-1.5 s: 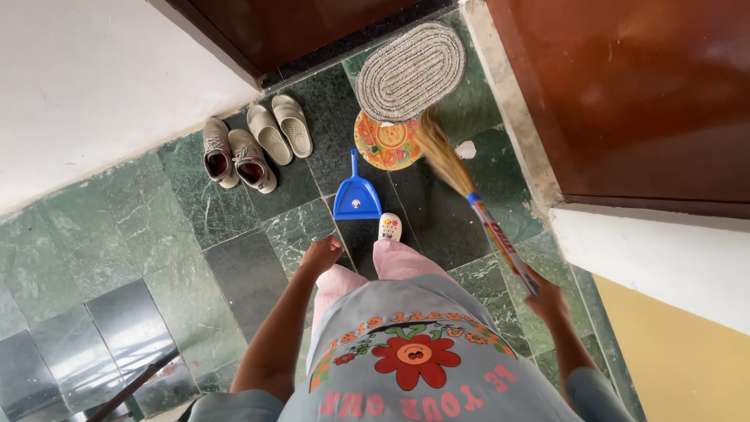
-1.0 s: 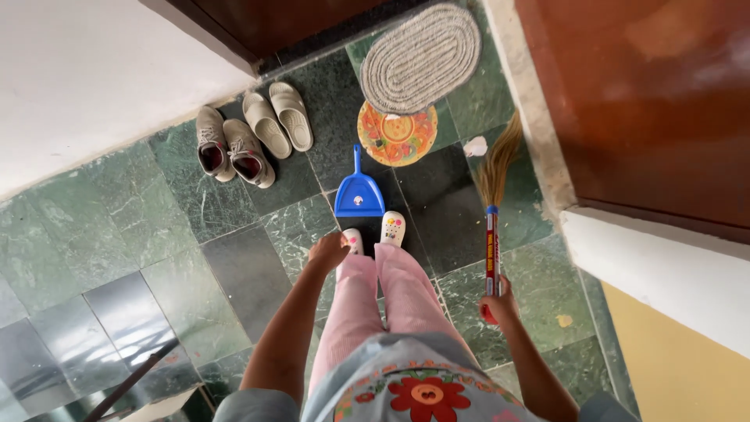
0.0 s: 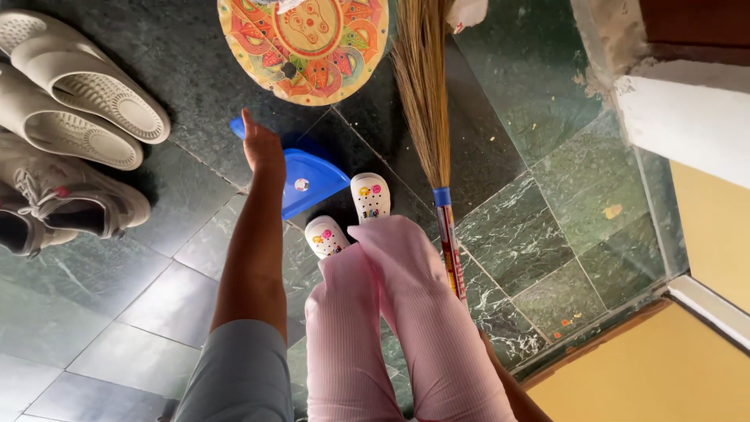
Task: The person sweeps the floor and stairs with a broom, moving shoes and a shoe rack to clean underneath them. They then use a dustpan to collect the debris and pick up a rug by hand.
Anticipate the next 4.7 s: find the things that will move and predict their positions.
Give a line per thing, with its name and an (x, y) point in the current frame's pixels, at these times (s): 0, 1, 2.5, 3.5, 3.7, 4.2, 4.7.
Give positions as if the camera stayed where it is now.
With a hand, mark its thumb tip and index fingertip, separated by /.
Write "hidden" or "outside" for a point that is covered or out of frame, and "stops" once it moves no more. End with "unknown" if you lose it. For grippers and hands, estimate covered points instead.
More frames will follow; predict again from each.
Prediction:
grass broom with red handle: (442, 197) (517, 299) outside outside outside outside outside
blue plastic dustpan: (300, 179) outside outside outside outside outside outside
left hand: (275, 145)/(266, 133) outside outside outside outside outside outside
right hand: (454, 340)/(464, 320) (494, 403)/(511, 352) outside outside outside outside outside

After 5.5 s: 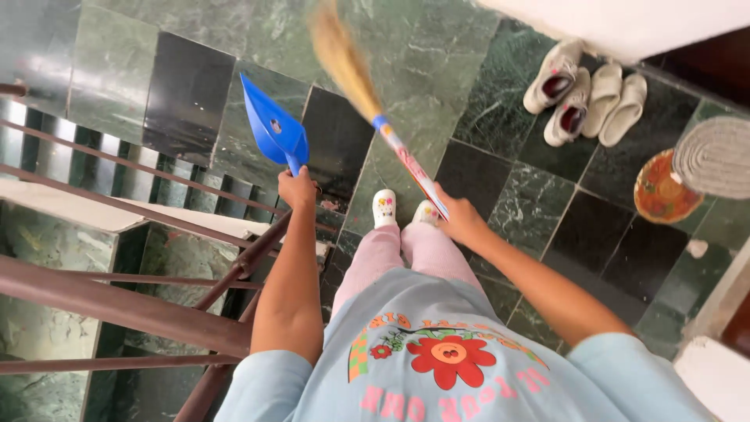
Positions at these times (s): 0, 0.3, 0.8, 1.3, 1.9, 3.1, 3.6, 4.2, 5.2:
grass broom with red handle: (380, 122) (382, 181) (401, 2) (392, 75) outside (398, 15) (526, 155) (681, 278) (678, 186)
blue plastic dustpan: (275, 129) (278, 148) (311, 143) (303, 120) (333, 71) (325, 61) stops
left hand: (304, 167)/(297, 172) (301, 169)/(299, 176) (333, 147)/(334, 153) (323, 119)/(321, 121) (333, 81)/(334, 83) (352, 153)/(345, 152) (382, 151)/(378, 148) (506, 179)/(499, 174) (607, 129)/(593, 123)
right hand: (439, 219)/(436, 181) (468, 191)/(449, 179) (473, 43)/(466, 26) (480, 75)/(470, 66) (452, 45)/(451, 24) (482, 85)/(476, 67) (550, 238)/(552, 219) (690, 363)/(687, 349) (645, 186)/(624, 184)

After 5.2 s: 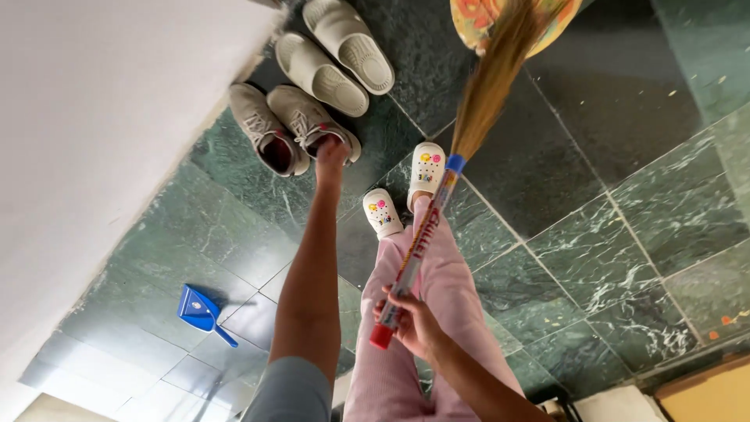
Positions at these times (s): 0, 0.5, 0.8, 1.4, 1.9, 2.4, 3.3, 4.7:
grass broom with red handle: (455, 164) (461, 151) (464, 139) (524, 148) outside outside outside outside
pair of grey-beige slide sandals: (335, 59) (335, 59) (326, 49) (385, 147) (487, 344) outside outside outside
left hand: (346, 146)/(337, 144) (309, 55)/(317, 67) (309, 56)/(316, 60) (352, 154)/(360, 142) (526, 383)/(501, 318) outside outside outside
right hand: (390, 296)/(384, 289) (384, 288)/(387, 287) (386, 274)/(387, 272) (450, 279)/(456, 278) outside outside outside outside

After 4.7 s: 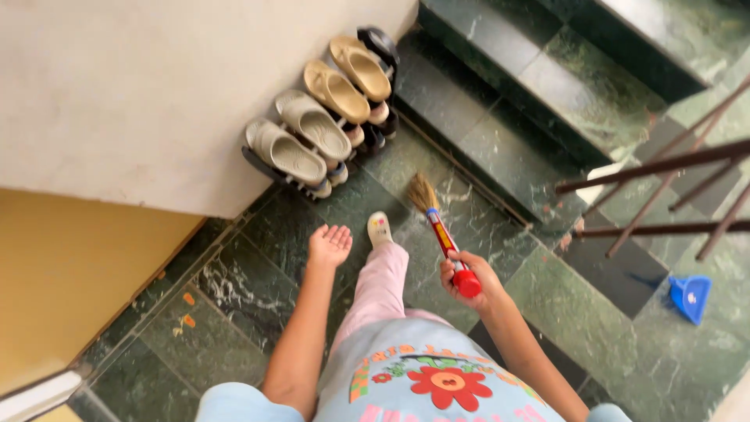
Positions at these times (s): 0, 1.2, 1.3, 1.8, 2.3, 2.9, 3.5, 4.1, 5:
grass broom with red handle: (432, 215) outside outside outside outside outside outside outside outside
left hand: (326, 226)/(337, 225) outside outside outside outside outside outside outside outside
right hand: (452, 253)/(448, 259) outside outside outside outside outside outside outside outside

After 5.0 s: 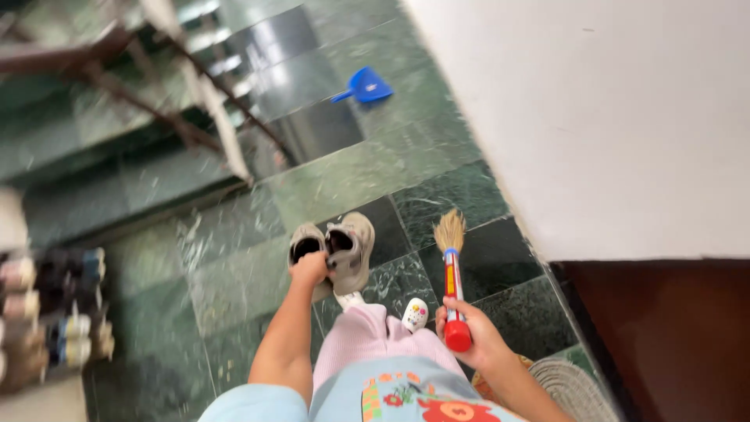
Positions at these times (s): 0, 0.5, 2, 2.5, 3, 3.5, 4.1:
grass broom with red handle: (451, 253) (246, 275) outside outside (84, 210) (133, 241) (56, 198)
pair of grey lace-up sneakers: (333, 252) (220, 337) (13, 212) (2, 208) (31, 207) (40, 206) (44, 211)
left hand: (332, 275)/(327, 260) (222, 350)/(213, 343) outside outside (8, 212)/(13, 214) (19, 216)/(22, 214) (31, 236)/(34, 237)
right hand: (447, 300)/(446, 303) (271, 287)/(274, 294) outside/(3, 169) outside (18, 229)/(42, 239) (54, 288)/(67, 292) (23, 261)/(69, 243)

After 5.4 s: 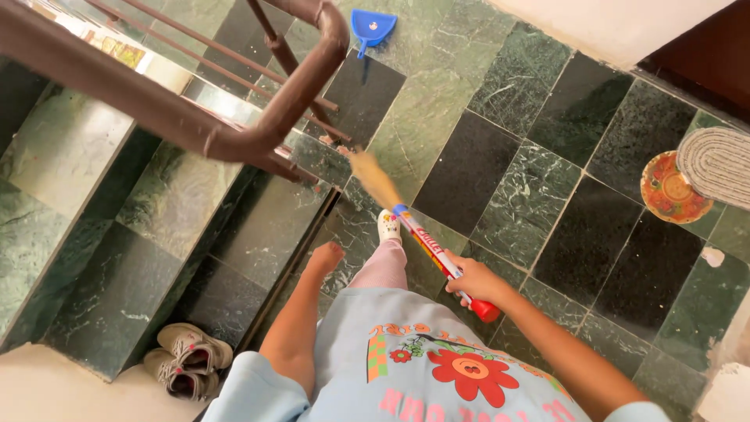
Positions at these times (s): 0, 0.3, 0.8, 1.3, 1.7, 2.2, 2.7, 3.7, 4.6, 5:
grass broom with red handle: (400, 210) (373, 161) (436, 125) (388, 66) (438, 25) (466, 104) (512, 19) (528, 62) (643, 200) (661, 308)
left hand: (345, 253)/(339, 250) (374, 181)/(370, 175) outside (308, 23)/outside (300, 26)/outside (309, 17)/outside (313, 1)/outside (399, 111)/(386, 113) (493, 101)/(487, 96) (607, 115)/(599, 111)
right hand: (449, 287)/(445, 246) (424, 202)/(415, 177) (499, 151)/(482, 137) (460, 91)/(445, 77) (475, 54)/(472, 52) (551, 107)/(528, 98) (575, 50)/(563, 34) (597, 111)/(583, 91) (578, 237)/(599, 250) (626, 289)/(618, 296)

